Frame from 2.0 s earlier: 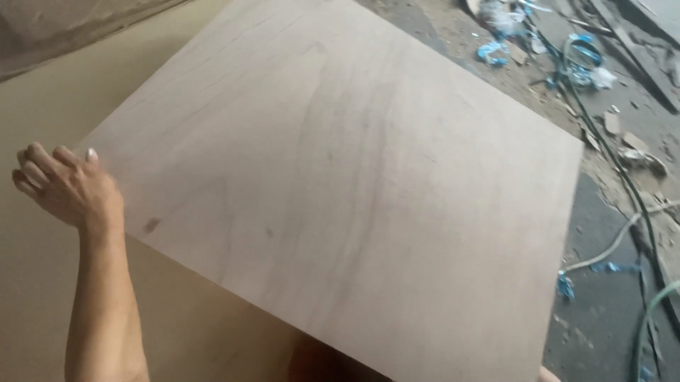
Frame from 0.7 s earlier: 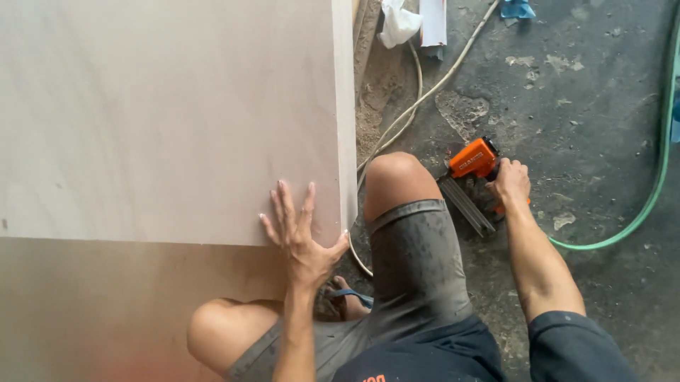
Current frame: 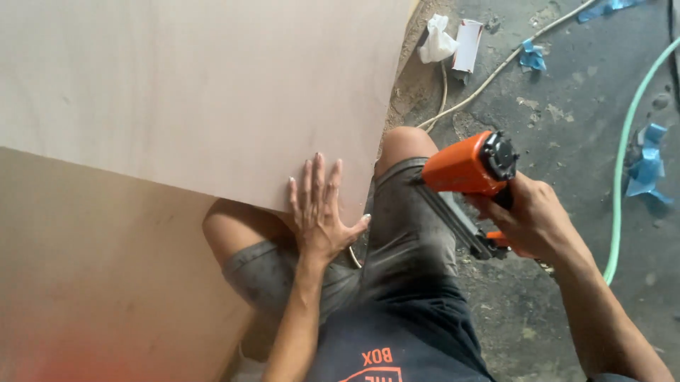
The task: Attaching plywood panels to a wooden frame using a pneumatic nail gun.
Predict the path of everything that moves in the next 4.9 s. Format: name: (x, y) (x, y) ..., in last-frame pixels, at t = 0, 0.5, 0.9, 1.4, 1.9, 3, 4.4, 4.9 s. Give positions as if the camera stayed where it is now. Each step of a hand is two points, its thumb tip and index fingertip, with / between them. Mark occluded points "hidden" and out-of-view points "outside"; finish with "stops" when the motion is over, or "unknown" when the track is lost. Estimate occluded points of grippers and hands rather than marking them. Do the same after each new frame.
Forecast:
large pale plywood panel: (207, 80) (183, 145) (187, 151) (169, 140) (169, 140) (169, 140) (200, 127) (215, 125)
orange pneumatic nail gun: (471, 183) (386, 202) (380, 204) (415, 170) (442, 189) (452, 209) (362, 257) (330, 225)
left hand: (371, 220)/(338, 160) (364, 237)/(327, 164) (368, 238)/(326, 164) (345, 189)/(377, 187) (402, 222)/(404, 217) (367, 191)/(413, 222) (270, 204)/(287, 186) (263, 176)/(286, 187)
right hand: (475, 198)/(490, 198) (400, 233)/(420, 216) (395, 236)/(416, 218) (416, 210)/(438, 153) (421, 284)/(429, 255) (447, 290)/(471, 247) (356, 274)/(369, 285) (318, 245)/(343, 252)

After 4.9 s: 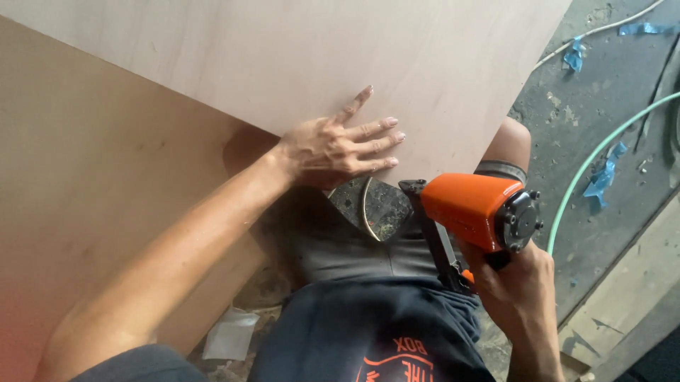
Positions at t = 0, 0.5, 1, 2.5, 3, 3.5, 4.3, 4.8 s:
large pale plywood panel: (319, 53) (319, 60) (324, 60) outside outside outside outside outside
orange pneumatic nail gun: (476, 221) (461, 221) (455, 212) hidden hidden (577, 132) (639, 248) (645, 190)
right hand: (463, 242)/(487, 252) (456, 242)/(479, 254) (453, 238)/(474, 243) unknown

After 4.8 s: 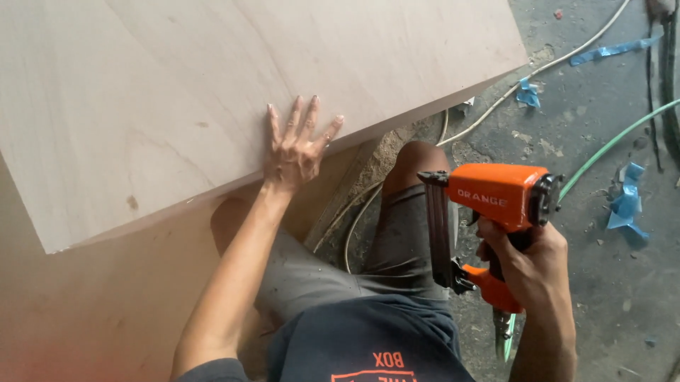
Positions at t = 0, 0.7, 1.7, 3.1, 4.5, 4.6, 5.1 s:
large pale plywood panel: (228, 80) (247, 98) (255, 97) (250, 99) (216, 108) (214, 108) (206, 115)
orange pneumatic nail gun: (494, 218) (420, 116) (413, 128) (405, 100) (215, 171) (206, 168) (223, 189)
left hand: (315, 130)/(342, 118) (334, 109)/(369, 89) (347, 111)/(377, 86) (361, 123)/(367, 88) (182, 176)/(196, 166) stops
right hand: (485, 227)/(491, 219) (413, 130)/(429, 125) (403, 131)/(413, 132) (397, 109)/(417, 105) (213, 190)/(238, 173) (208, 189)/(229, 176) (227, 209)/(242, 191)

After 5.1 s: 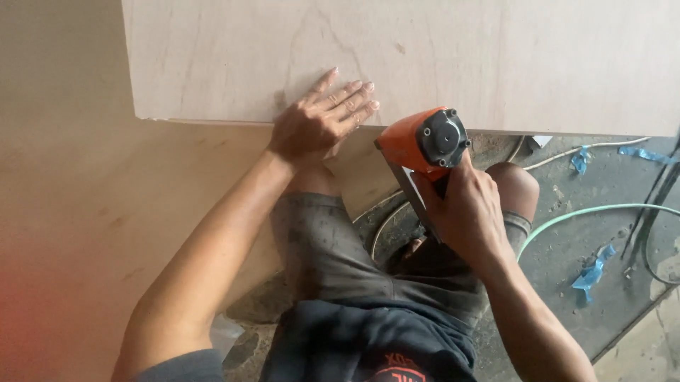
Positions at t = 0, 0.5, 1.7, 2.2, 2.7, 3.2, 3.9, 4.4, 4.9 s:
large pale plywood panel: (398, 48) (399, 53) (397, 58) (391, 59) (392, 58) (390, 28) (356, 13) (333, 12) (353, 20)
orange pneumatic nail gun: (423, 151) (420, 154) (436, 159) (433, 129) (433, 128) (490, 175) (272, 182) (245, 211) (281, 217)
left hand: (338, 106)/(374, 104) (343, 105)/(375, 103) (344, 102)/(373, 104) (333, 105)/(373, 106) (336, 104)/(372, 106) (211, 112)/(245, 101) (207, 125)/(213, 89) (198, 122)/(208, 87) (198, 118)/(203, 86)
right hand: (421, 174)/(446, 163) (411, 177)/(442, 167) (429, 176)/(454, 166) (428, 146)/(446, 144) (426, 144)/(447, 148) (475, 189)/(487, 210) (280, 207)/(302, 193) (222, 206)/(243, 221) (276, 223)/(293, 239)

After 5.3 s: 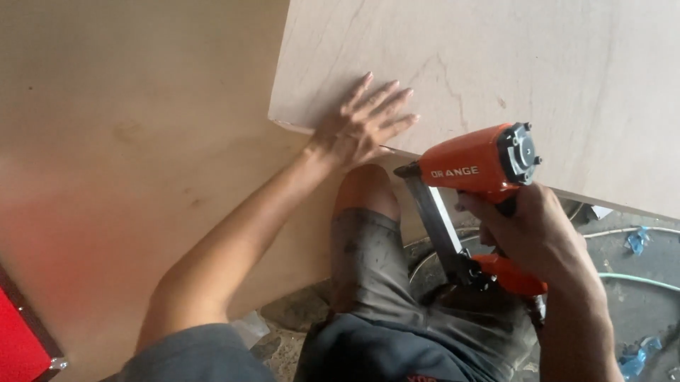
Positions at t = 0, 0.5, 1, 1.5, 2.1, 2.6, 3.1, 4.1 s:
large pale plywood panel: (494, 74) (476, 75) (471, 75) (522, 75) (615, 56) (562, 35) (495, 40) (493, 54)
orange pneumatic nail gun: (476, 189) (410, 131) (404, 126) (407, 131) (513, 267) (450, 190) (395, 131) (391, 133)
left hand: (379, 127)/(419, 115) (333, 118)/(356, 111) (322, 114)/(352, 111) (338, 130)/(352, 113) (338, 141)/(364, 114) (338, 143)/(359, 104) (339, 143)/(349, 109) (338, 141)/(349, 106)
right hand: (467, 204)/(474, 214) (404, 155)/(434, 150) (400, 151)/(427, 140) (400, 161)/(425, 153) (507, 282)/(518, 279) (441, 208)/(467, 200) (393, 158)/(420, 144) (393, 164)/(419, 149)

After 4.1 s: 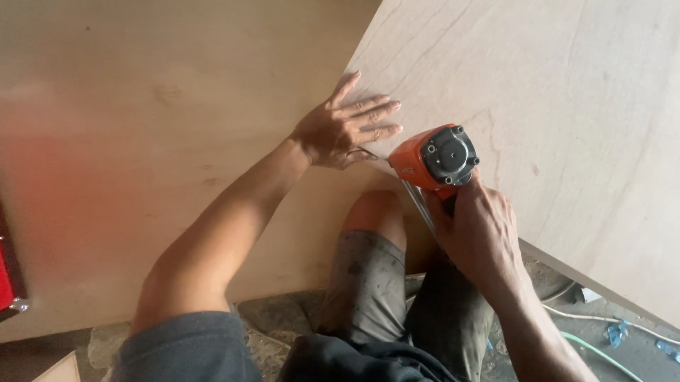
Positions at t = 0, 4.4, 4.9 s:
large pale plywood panel: (542, 122) (605, 133) (605, 133)
left hand: (375, 160)/(396, 132) (402, 164)/(343, 138) (361, 121)/(302, 113)

